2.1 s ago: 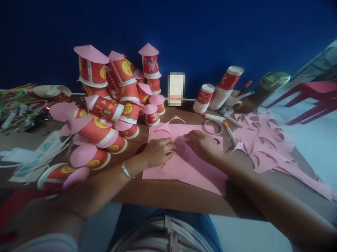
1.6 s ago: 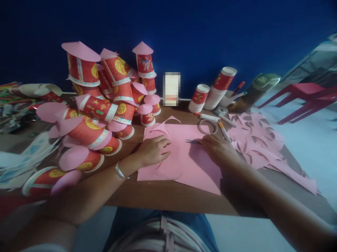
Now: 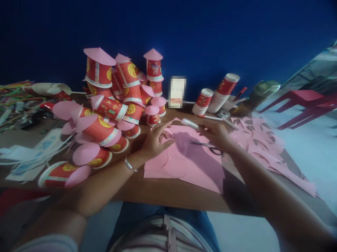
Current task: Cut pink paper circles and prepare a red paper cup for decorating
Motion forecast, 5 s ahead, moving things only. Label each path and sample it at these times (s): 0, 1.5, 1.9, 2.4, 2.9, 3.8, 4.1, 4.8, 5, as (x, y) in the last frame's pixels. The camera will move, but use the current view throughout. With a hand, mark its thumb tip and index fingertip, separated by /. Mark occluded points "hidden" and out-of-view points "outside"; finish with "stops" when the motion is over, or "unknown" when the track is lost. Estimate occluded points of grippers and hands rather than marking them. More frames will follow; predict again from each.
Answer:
white glue stick: (190, 124) (187, 133) (180, 140) (180, 141) (190, 139) (182, 140) (181, 140) (184, 137) (185, 136)
left hand: (174, 140)/(173, 125) (166, 136)/(170, 127) (177, 142)/(176, 140) (179, 145)/(177, 140) (169, 143)/(172, 144) (168, 146)/(170, 146) stops
right hand: (197, 128)/(194, 125) (191, 133)/(188, 130) (186, 139)/(186, 139) (186, 141)/(184, 138) (187, 140)/(189, 139) (180, 143)/(180, 143) (180, 142)/(179, 143) (183, 139)/(182, 140) (184, 138)/(184, 139)

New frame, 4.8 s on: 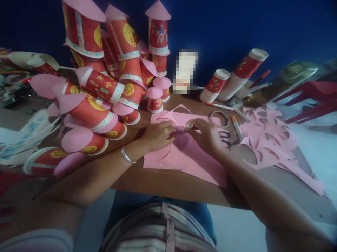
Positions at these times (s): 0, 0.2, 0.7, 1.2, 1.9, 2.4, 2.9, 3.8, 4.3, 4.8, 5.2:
white glue stick: (190, 126) (191, 125) (186, 129) (192, 125) (188, 125) (197, 124) (190, 124) (186, 131) (184, 132) (187, 130) (198, 118)
pink paper circle: (180, 134) (180, 133) (179, 135) (181, 133) (180, 134) (181, 134) (180, 133) (182, 141) stops
left hand: (173, 135)/(174, 134) (173, 135)/(173, 134) (172, 136)/(173, 135) (173, 135)/(174, 134) (172, 135)/(173, 134) (173, 135)/(173, 135) (173, 135)/(174, 134) (185, 136)/(182, 127) (182, 135)/(178, 132) (181, 132)/(175, 131) (167, 123)/(168, 118)
right hand: (187, 128)/(187, 130) (190, 127)/(189, 129) (184, 131)/(183, 132) (191, 126)/(190, 128) (187, 128)/(186, 130) (195, 125)/(193, 127) (188, 126)/(188, 130) (193, 130)/(189, 127) (191, 136)/(190, 129) (193, 134)/(193, 126) (201, 122)/(201, 121)

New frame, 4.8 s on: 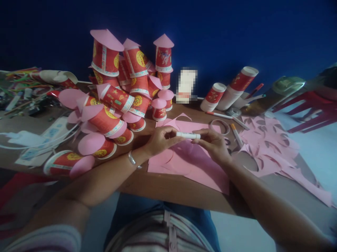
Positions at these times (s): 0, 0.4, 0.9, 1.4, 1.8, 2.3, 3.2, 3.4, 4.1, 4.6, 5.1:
white glue stick: (189, 136) (198, 126) (194, 130) (190, 133) (196, 125) (204, 117) stops
pink paper circle: (183, 146) (183, 146) (183, 146) (183, 146) (183, 146) (183, 146) (190, 134) (185, 137) (178, 135) stops
left hand: (184, 138)/(178, 137) (171, 130)/(171, 125) (180, 132)/(177, 128) (182, 135)/(178, 131) (175, 130)/(175, 122) (179, 147)/(180, 133) (183, 139)/(181, 125) (182, 132)/(179, 132) (178, 128)/(173, 132) (180, 131)/(176, 135) (181, 132)/(177, 135)
right hand: (194, 140)/(194, 133) (201, 129)/(201, 128) (197, 133)/(197, 131) (194, 137)/(193, 133) (201, 125)/(200, 124) (200, 128)/(200, 120) (191, 142)/(188, 125) (187, 144)/(182, 125) (186, 138)/(188, 139) stops

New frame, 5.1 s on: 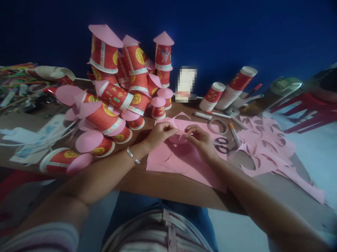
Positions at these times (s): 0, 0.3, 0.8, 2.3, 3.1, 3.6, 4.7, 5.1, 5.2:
left hand: (180, 130)/(175, 133) (182, 132)/(178, 136) (182, 130)/(177, 138) (184, 139)/(184, 134) stops

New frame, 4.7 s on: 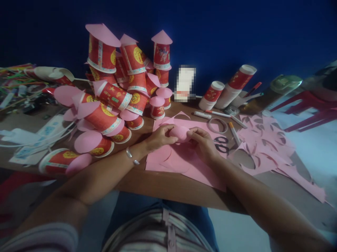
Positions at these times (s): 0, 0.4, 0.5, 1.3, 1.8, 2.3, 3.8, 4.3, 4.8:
left hand: (181, 141)/(181, 135) (182, 139)/(181, 134) (182, 139)/(182, 134) (181, 141)/(178, 138) (180, 134)/(179, 133) (182, 135)/(180, 135) (179, 130)/(178, 132) (177, 127)/(175, 129) (177, 126)/(173, 129)
right hand: (187, 132)/(189, 135) (187, 132)/(189, 135) (187, 132)/(189, 135) (182, 136)/(183, 137) (185, 134)/(186, 136) (181, 139)/(182, 139) (187, 132)/(187, 137) (188, 131)/(188, 137) (192, 127)/(187, 136)

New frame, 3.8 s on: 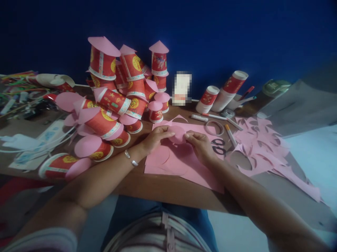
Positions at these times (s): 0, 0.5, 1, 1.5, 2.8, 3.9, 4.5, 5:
left hand: (176, 133)/(176, 135) (175, 130)/(173, 132) (174, 130)/(171, 132) (176, 131)/(173, 134) (175, 129)/(173, 134) (174, 129)/(170, 132) (176, 133)/(171, 135) (174, 130)/(169, 133)
right hand: (184, 135)/(184, 140) (185, 134)/(185, 139) (188, 130)/(184, 139) (183, 136)/(184, 141) (181, 140)/(180, 138) (189, 130)/(186, 133) (185, 134)/(182, 137) (187, 132)/(189, 138)

